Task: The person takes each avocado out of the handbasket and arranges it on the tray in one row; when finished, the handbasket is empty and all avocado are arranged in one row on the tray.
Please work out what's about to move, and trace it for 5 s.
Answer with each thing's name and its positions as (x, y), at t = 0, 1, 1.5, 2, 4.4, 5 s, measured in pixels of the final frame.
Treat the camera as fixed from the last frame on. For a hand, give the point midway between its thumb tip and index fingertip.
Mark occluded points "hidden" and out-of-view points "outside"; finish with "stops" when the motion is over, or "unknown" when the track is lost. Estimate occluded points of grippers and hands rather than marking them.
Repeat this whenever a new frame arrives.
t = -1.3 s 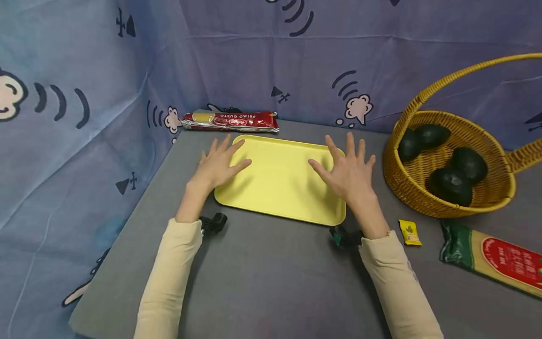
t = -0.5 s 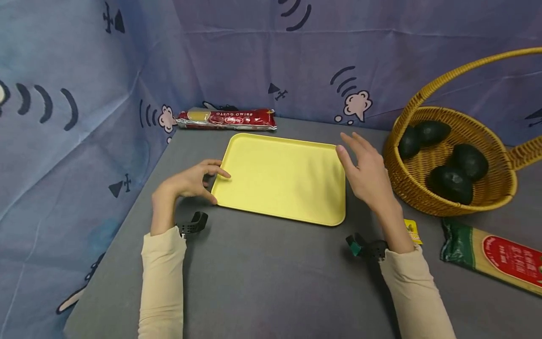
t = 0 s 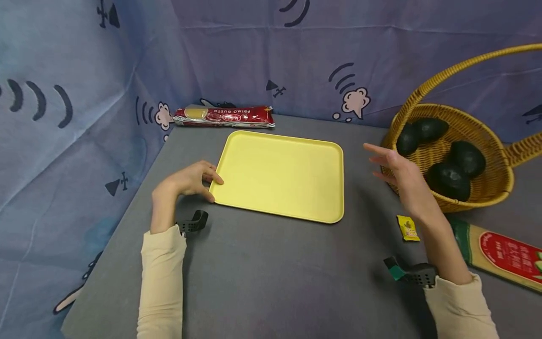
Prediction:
right hand: (383, 148) (476, 152) (496, 151) (490, 141) unknown

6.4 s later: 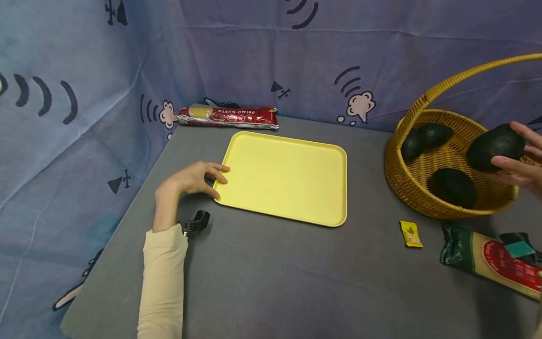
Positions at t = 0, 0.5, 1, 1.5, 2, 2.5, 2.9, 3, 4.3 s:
dark green avocado: (495, 149) (450, 155) (383, 160) (349, 163) (348, 167) (348, 169) (338, 167) (335, 166) (270, 144)
right hand: (510, 140) (467, 149) (400, 156) (362, 158) (361, 161) (360, 164) (349, 161) (346, 159) (282, 139)

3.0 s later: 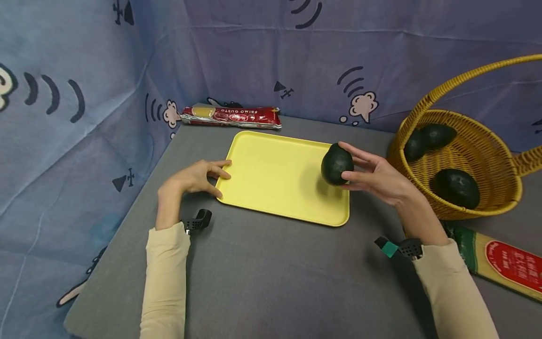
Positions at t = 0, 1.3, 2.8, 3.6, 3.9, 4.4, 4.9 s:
dark green avocado: (337, 166) (273, 144) (242, 145) stops
right hand: (348, 160) (285, 139) (251, 139) unknown

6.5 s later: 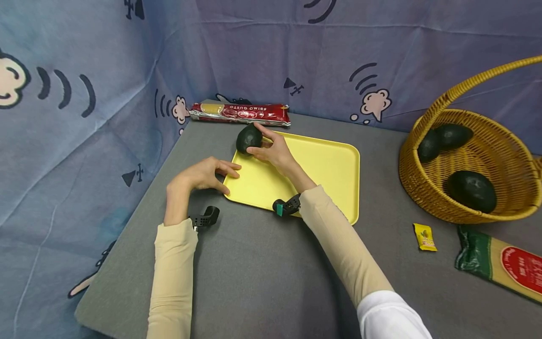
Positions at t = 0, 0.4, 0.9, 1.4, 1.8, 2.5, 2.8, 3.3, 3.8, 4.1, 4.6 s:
right hand: (260, 136) (261, 134) (264, 130) (262, 135) (262, 135) (263, 136) (266, 135) (314, 141) (435, 155) (487, 172) (492, 179)

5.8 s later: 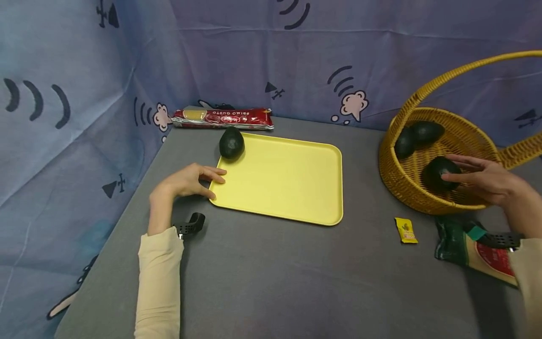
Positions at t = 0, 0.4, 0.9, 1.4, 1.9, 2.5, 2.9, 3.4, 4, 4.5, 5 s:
dark green avocado: (441, 174) (442, 175) (440, 175) (439, 175) (442, 174) (464, 156) (471, 155) (453, 158) (419, 159) (381, 158) (340, 153)
right hand: (449, 161) (452, 163) (448, 166) (448, 163) (454, 162) (485, 148) (496, 151) (478, 155) (438, 153) (398, 151) (353, 146)

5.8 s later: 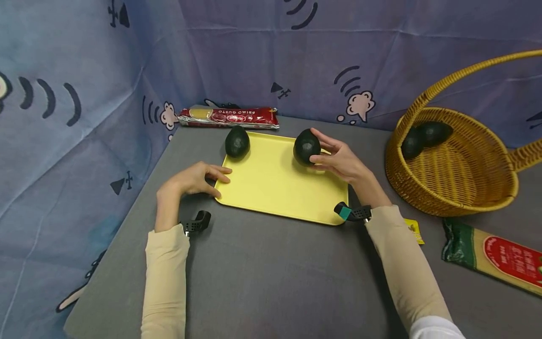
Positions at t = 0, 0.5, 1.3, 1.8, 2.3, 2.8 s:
dark green avocado: (307, 148) (287, 145) (262, 144) stops
right hand: (320, 144) (299, 140) (274, 138) (276, 140) (277, 140) (282, 140)

